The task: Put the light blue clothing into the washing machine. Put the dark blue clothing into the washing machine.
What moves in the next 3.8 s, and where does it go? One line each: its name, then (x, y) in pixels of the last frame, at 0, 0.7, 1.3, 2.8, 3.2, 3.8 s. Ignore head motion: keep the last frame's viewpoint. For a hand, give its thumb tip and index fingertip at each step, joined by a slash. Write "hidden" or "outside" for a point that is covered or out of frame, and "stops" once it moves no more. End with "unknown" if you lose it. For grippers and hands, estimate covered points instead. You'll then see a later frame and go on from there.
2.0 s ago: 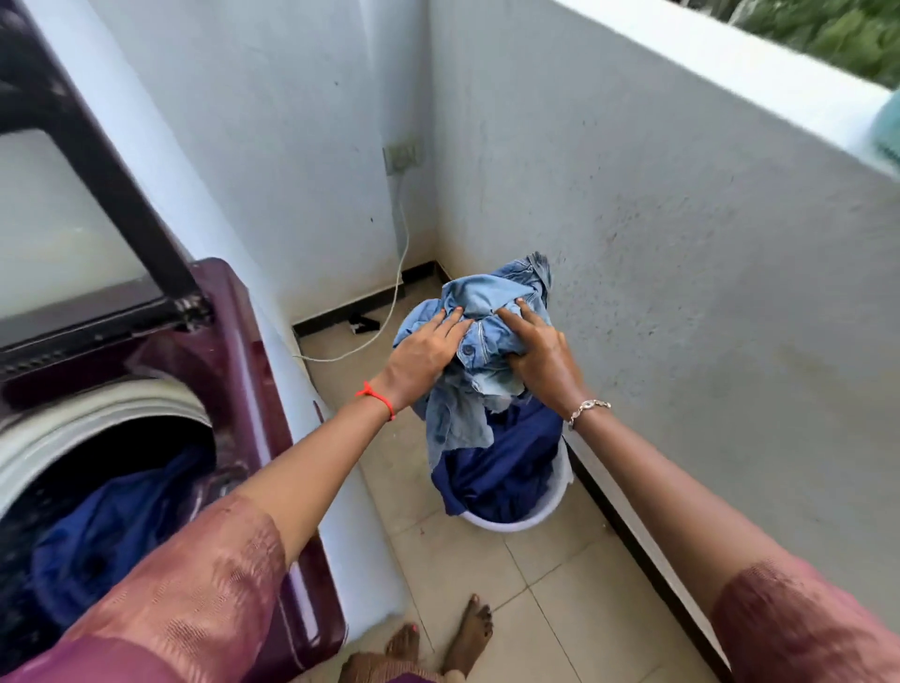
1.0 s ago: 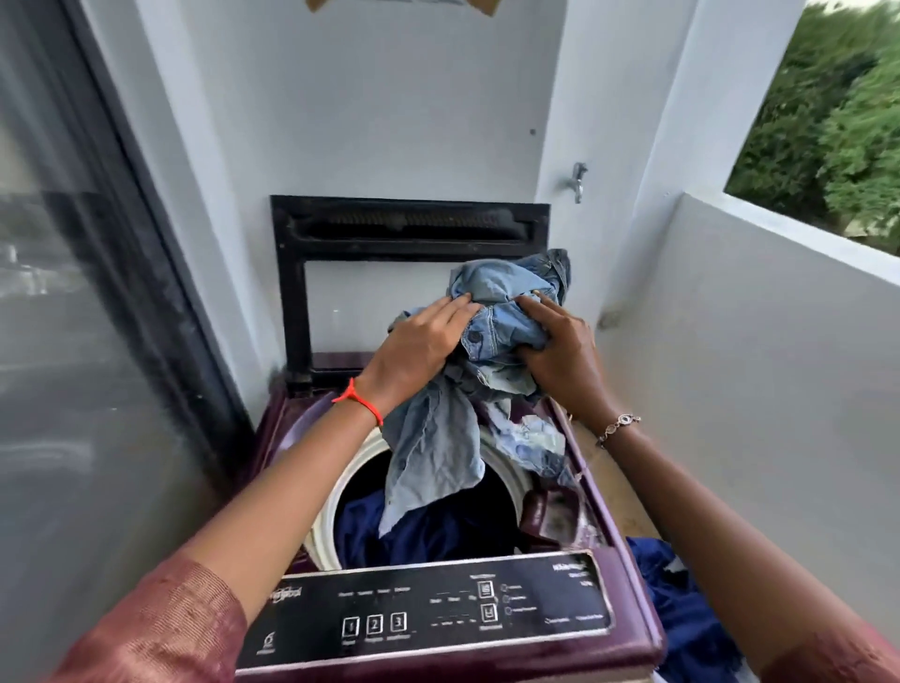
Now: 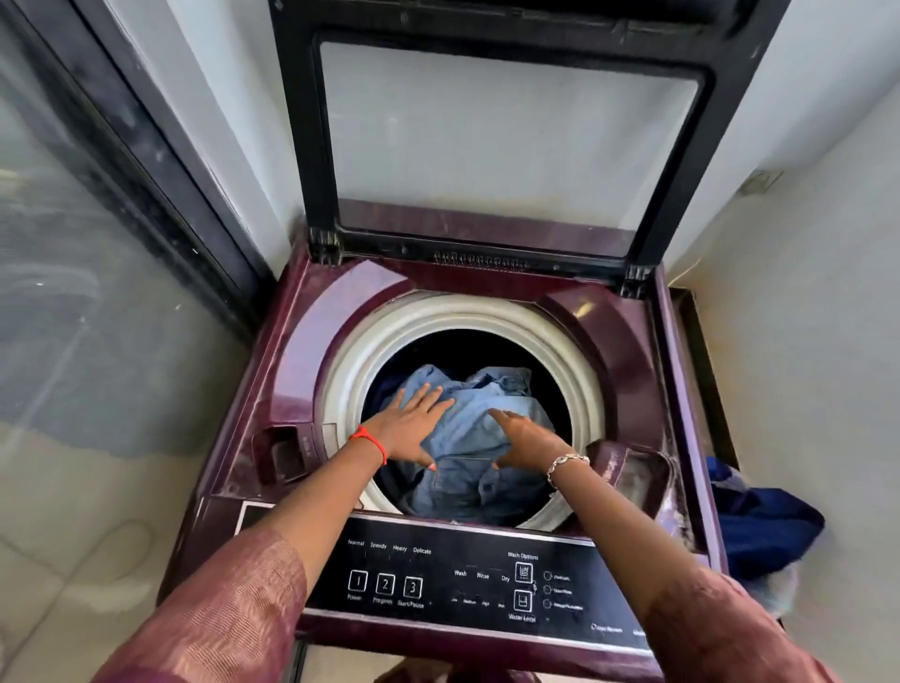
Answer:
dark blue satin cloth: (762, 524) (762, 524) (762, 524) (681, 526) (696, 521) (868, 509)
left hand: (435, 464)/(451, 392) (645, 437)/(658, 387) (869, 543)/(890, 488) (657, 534)/(676, 501) (675, 511)/(695, 496) (820, 482)/(852, 466)
right hand: (495, 466)/(493, 408) (680, 430)/(672, 425) outside (694, 555)/(697, 509) (727, 540)/(709, 506) outside/(878, 488)

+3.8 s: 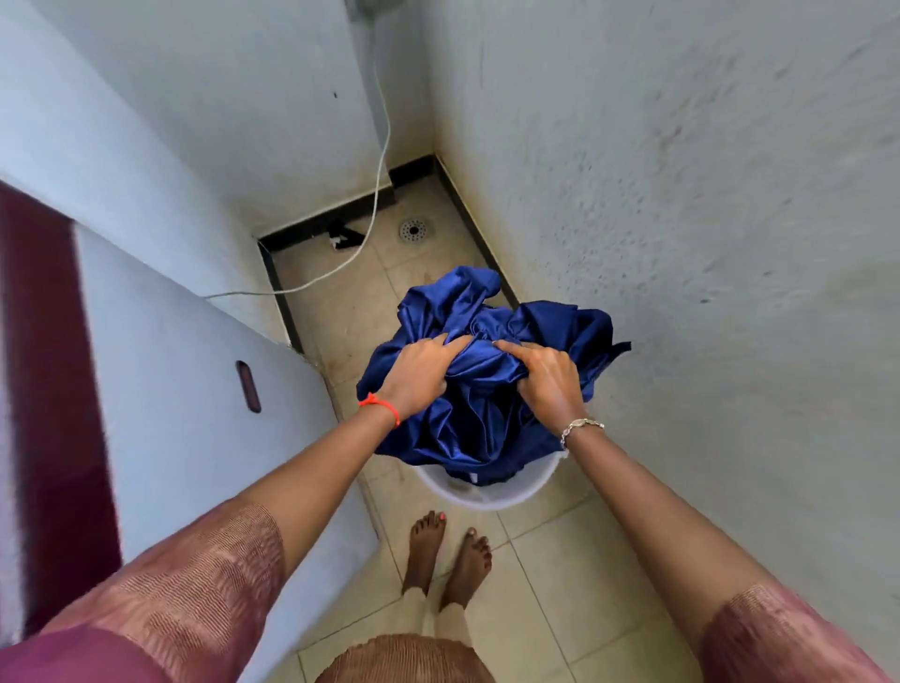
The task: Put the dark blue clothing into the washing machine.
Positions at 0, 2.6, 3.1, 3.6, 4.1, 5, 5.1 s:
dark blue satin cloth: (485, 373) (420, 339) (417, 359) hidden hidden outside outside
left hand: (434, 367)/(468, 327) (331, 236)/(311, 231) (245, 302)/(220, 309) unknown
right hand: (532, 377)/(497, 339) (513, 343)/(514, 344) (619, 303)/(624, 333) unknown

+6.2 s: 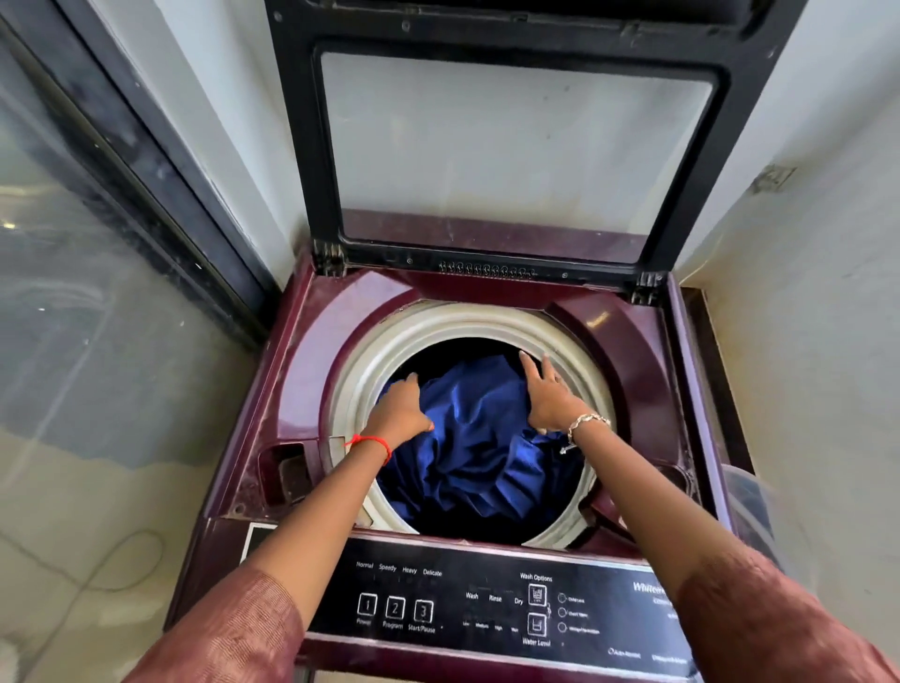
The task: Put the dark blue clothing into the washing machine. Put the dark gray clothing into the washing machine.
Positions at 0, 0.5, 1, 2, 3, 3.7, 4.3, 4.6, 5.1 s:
dark gray cloth with eyelets: (821, 612) (821, 612) (821, 612) (693, 532) (715, 536) outside outside (703, 387) (545, 404)
left hand: (429, 426)/(412, 384) (579, 450)/(590, 415) (883, 568)/(888, 494) (672, 557)/(696, 514) (698, 524)/(717, 514) (847, 493)/(893, 461) (818, 319)/outside (605, 329)/(667, 223) (456, 377)/(474, 318)
right hand: (540, 420)/(521, 353) (637, 451)/(614, 420) outside (702, 579)/(727, 535) (751, 558)/(734, 531) outside outside outside/(864, 167) (601, 376)/(557, 297)

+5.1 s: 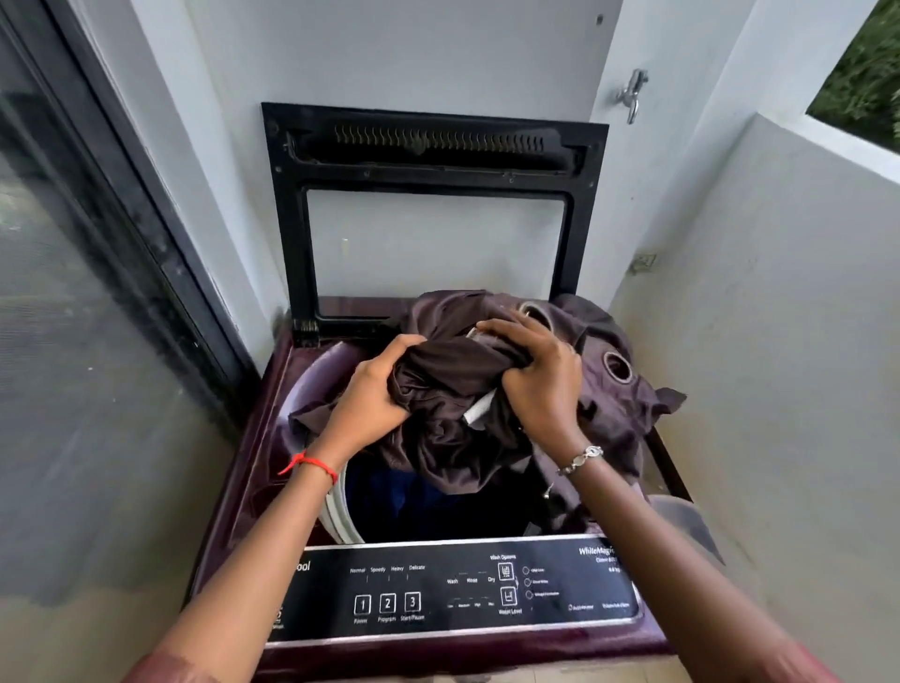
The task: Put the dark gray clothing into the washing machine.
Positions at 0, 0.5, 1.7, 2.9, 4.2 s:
dark gray cloth with eyelets: (485, 394) (489, 410) (491, 426) (445, 460) (433, 510)
left hand: (421, 390)/(430, 342) (405, 467)/(441, 429) (439, 482)/(418, 395) (419, 512)/(433, 425) (418, 526)/(420, 445)
right hand: (517, 368)/(481, 318) (483, 487)/(481, 424) (584, 377)/(564, 365) (476, 518)/(455, 458) (438, 483)/(449, 446)

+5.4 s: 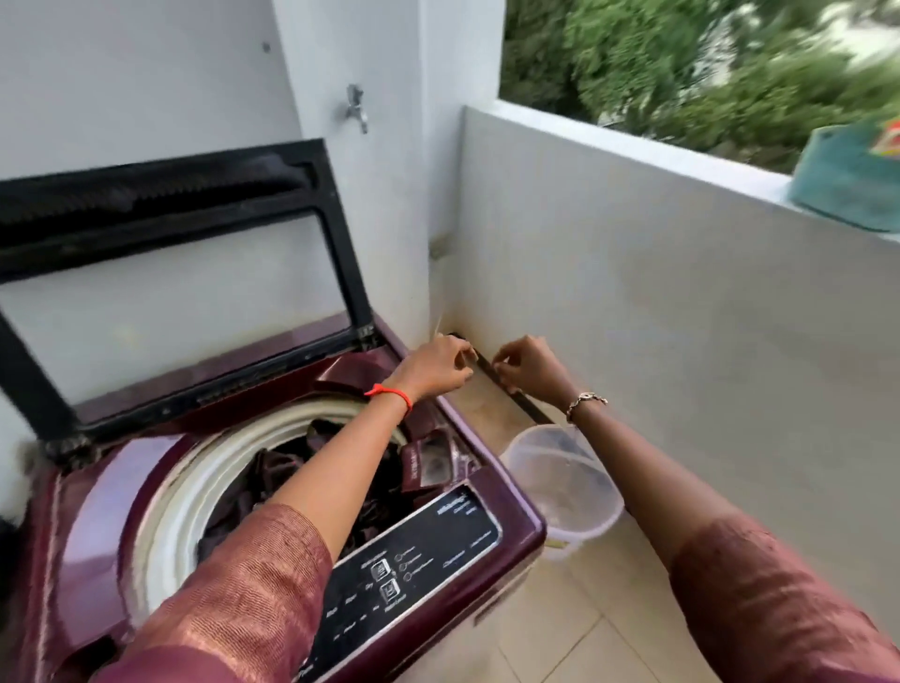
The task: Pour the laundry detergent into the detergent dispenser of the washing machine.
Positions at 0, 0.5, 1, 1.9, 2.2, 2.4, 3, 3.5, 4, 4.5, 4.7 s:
orange Tide detergent packet: (887, 138) (887, 138) (887, 138) outside outside outside (777, 199) (527, 329) (331, 391) (310, 447) (309, 433)
metal spoon: hidden hidden hidden hidden outside outside (887, 145) (590, 286) (386, 347) (343, 399) (340, 388)
left hand: (469, 371)/(473, 362) (689, 327)/(696, 322) (853, 219)/(860, 220) (880, 152)/(884, 149) outside outside (775, 168)/(770, 171) (511, 313)/(520, 302) (266, 390)/(314, 398) (286, 443)/(337, 447) (286, 430)/(331, 430)
right hand: (504, 366)/(500, 375) (741, 345)/(734, 354) outside outside outside outside (864, 143)/(851, 161) (564, 303)/(569, 310) (361, 360)/(353, 367) (321, 418)/(326, 423) (320, 403)/(322, 408)

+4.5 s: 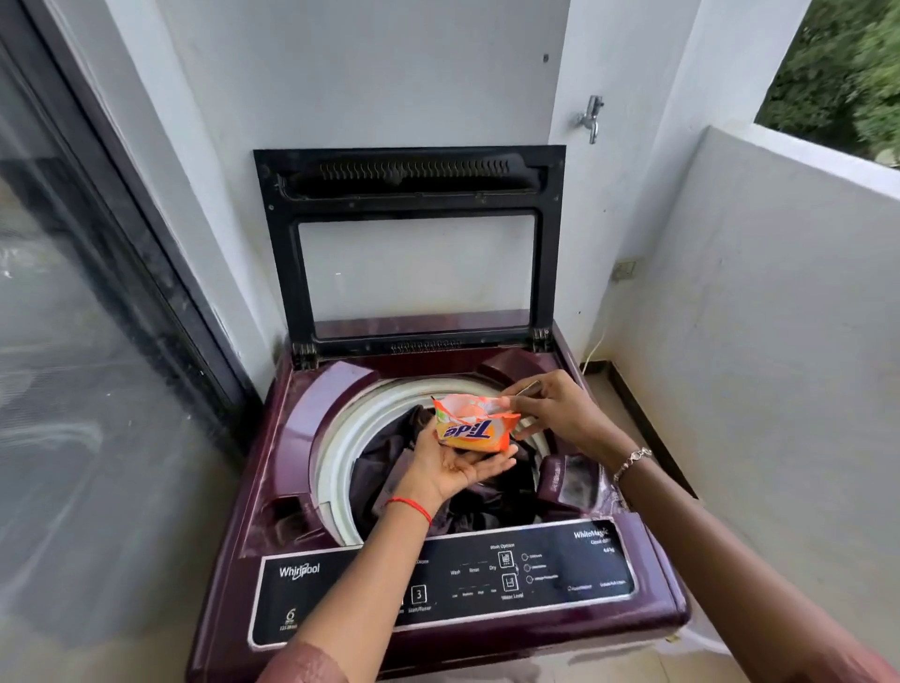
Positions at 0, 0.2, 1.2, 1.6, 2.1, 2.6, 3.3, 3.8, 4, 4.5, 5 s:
orange Tide detergent packet: (474, 424) (476, 411) (493, 344) (512, 340) (526, 356) (531, 353) (543, 362) (550, 362) (550, 368) (547, 369) (527, 395)
metal spoon: (522, 393) (520, 382) (549, 334) (544, 335) (573, 346) (591, 346) (597, 365) (608, 368) (607, 379) (625, 378) (639, 427)
left hand: (455, 412)/(493, 433) (457, 401)/(493, 416) (478, 340)/(511, 341) (494, 324)/(518, 333) (509, 326)/(529, 346) (498, 324)/(527, 341) (509, 325)/(548, 342) (515, 325)/(549, 344) (514, 332)/(557, 347) (505, 340)/(543, 356) (491, 370)/(524, 382)
right hand: (498, 403)/(499, 409) (500, 389)/(498, 393) (553, 331)/(548, 331) (553, 327)/(554, 347) (581, 352)/(577, 350) (612, 340)/(608, 339) (617, 360)/(611, 359) (634, 363)/(624, 364) (632, 374)/(624, 375) (671, 377)/(661, 379) (702, 429)/(690, 430)

